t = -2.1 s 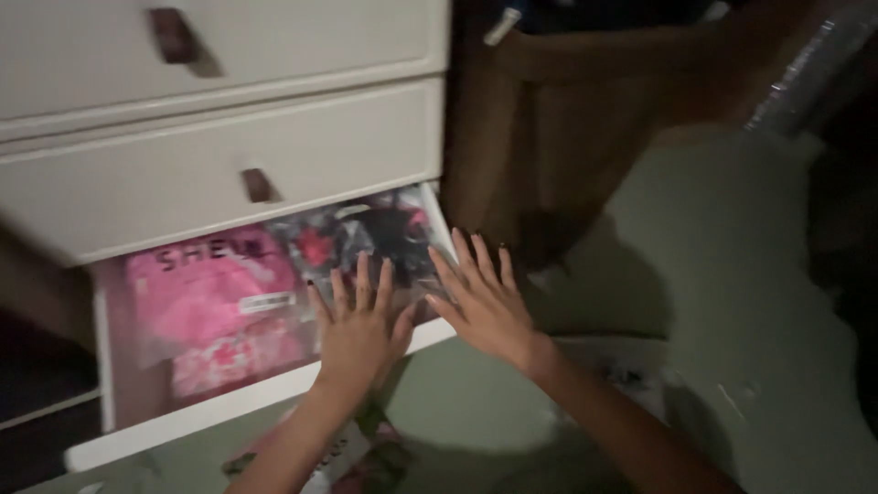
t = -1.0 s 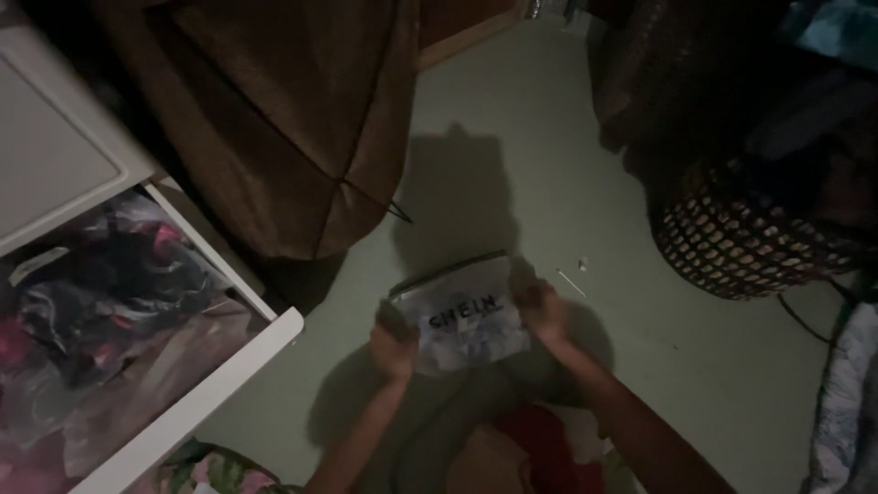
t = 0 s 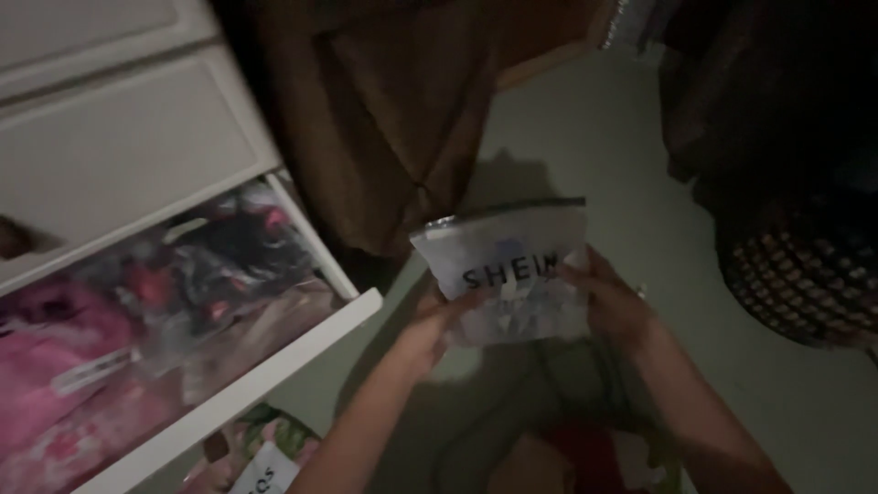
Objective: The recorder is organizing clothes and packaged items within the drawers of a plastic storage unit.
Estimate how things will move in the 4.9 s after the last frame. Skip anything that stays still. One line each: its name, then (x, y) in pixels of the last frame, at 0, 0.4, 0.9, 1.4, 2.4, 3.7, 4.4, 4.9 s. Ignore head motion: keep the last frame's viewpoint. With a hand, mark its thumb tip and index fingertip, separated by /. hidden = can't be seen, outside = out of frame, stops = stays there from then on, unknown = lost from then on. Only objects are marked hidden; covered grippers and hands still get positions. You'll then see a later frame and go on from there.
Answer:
frosted SHEIN zip bag with blue garment: (509, 274) (409, 270) (290, 289) (214, 237) (90, 403) (23, 418) (37, 442) (37, 442)
left hand: (481, 296)/(481, 277) (380, 301)/(378, 277) (263, 319)/(265, 296) (187, 275)/(186, 251) (10, 452)/outside (101, 415)/(69, 369) (296, 404)/(293, 344) (445, 360)/(454, 313)
right hand: (559, 265)/(553, 240) (488, 239)/(473, 245) (366, 245)/(354, 246) (292, 205)/(286, 181) (143, 371)/(141, 349) (163, 420)/(129, 365) (317, 356)/(305, 341) (463, 320)/(457, 304)

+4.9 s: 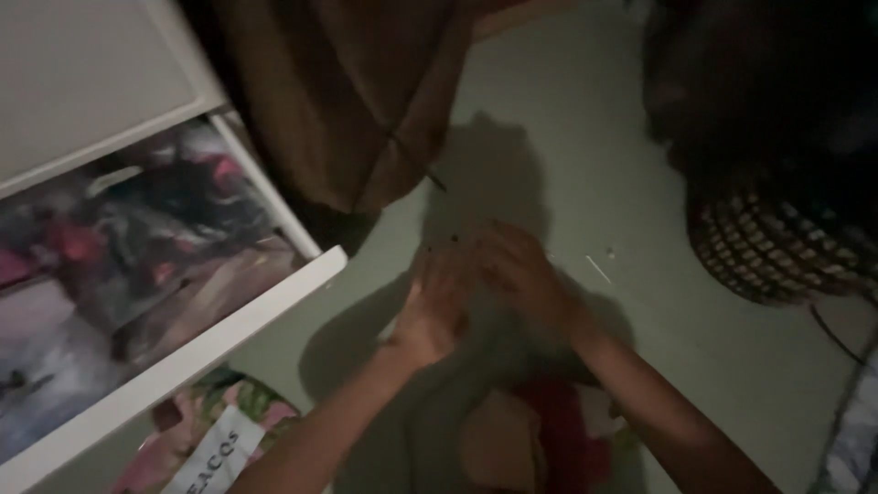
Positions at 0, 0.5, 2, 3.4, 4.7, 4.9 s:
beige bra: (499, 439) (488, 432) (67, 301) (112, 311) (108, 335) (108, 335)
red bra: (558, 425) (557, 422) (266, 183) (233, 253) (257, 264) (257, 264)
left hand: (459, 309)/(473, 263) (503, 379)/(510, 367) outside/(56, 252) (220, 364)/(193, 265) (373, 337)/(365, 277) (441, 365)/(439, 301)
right hand: (480, 270)/(475, 254) (555, 337)/(543, 329) (341, 149)/(345, 95) (266, 286)/(236, 215) (404, 294)/(393, 238) (465, 321)/(465, 267)

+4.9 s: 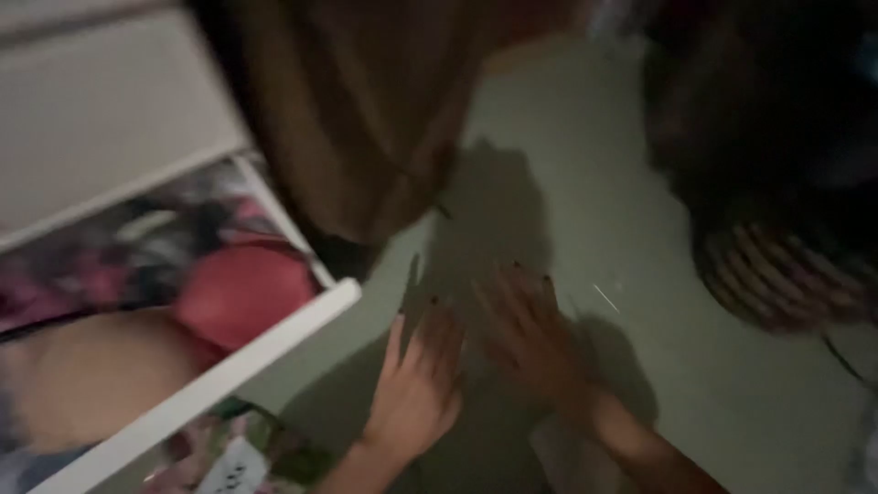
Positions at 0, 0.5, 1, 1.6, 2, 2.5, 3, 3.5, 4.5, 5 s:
white bra: (562, 453) (562, 453) (558, 442) (616, 409) (491, 325) (16, 323) (119, 262) (134, 260) (76, 277) (112, 260)
green bra: hidden hidden (628, 379) (678, 431) (573, 319) (254, 234) (233, 204) (231, 210) (207, 203) (217, 203)
left hand: (459, 389)/(455, 324) (521, 427)/(515, 370) (514, 464)/(494, 444) (608, 406)/(593, 403) (445, 309)/(472, 297) outside/(53, 295) (145, 263)/(106, 254) (148, 266)/(149, 255) (136, 291)/(87, 219) (162, 261)/(125, 200)
right hand: (481, 343)/(479, 289) (565, 397)/(573, 351) (622, 397)/(633, 387) (657, 405)/(638, 393) (574, 339)/(541, 297) (285, 191)/(263, 183) (254, 173)/(245, 160) (252, 188)/(268, 130) (234, 218)/(157, 190) (215, 245)/(179, 184)

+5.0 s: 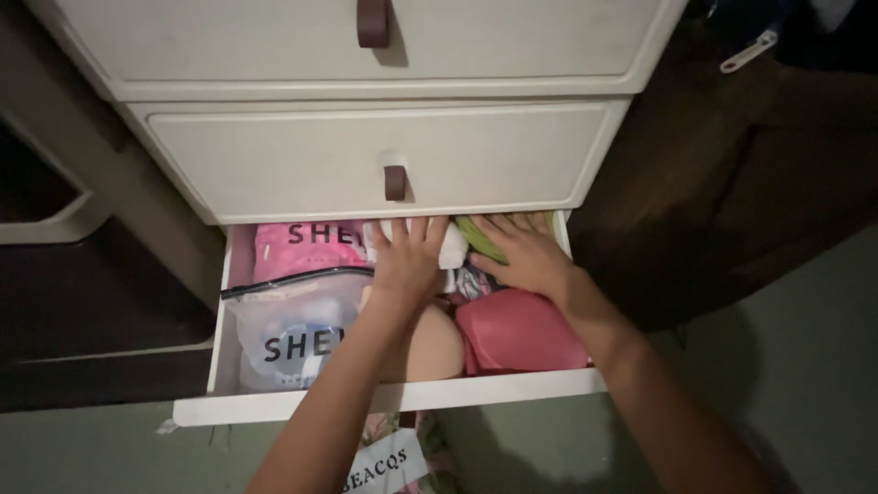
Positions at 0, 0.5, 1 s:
green bra: (501, 236) (521, 238) (516, 250)
left hand: (436, 258)/(441, 207) (480, 281)/(472, 234) (400, 287)/(394, 259)
right hand: (473, 262)/(472, 209) (499, 249)/(488, 216) (441, 289)/(435, 252)

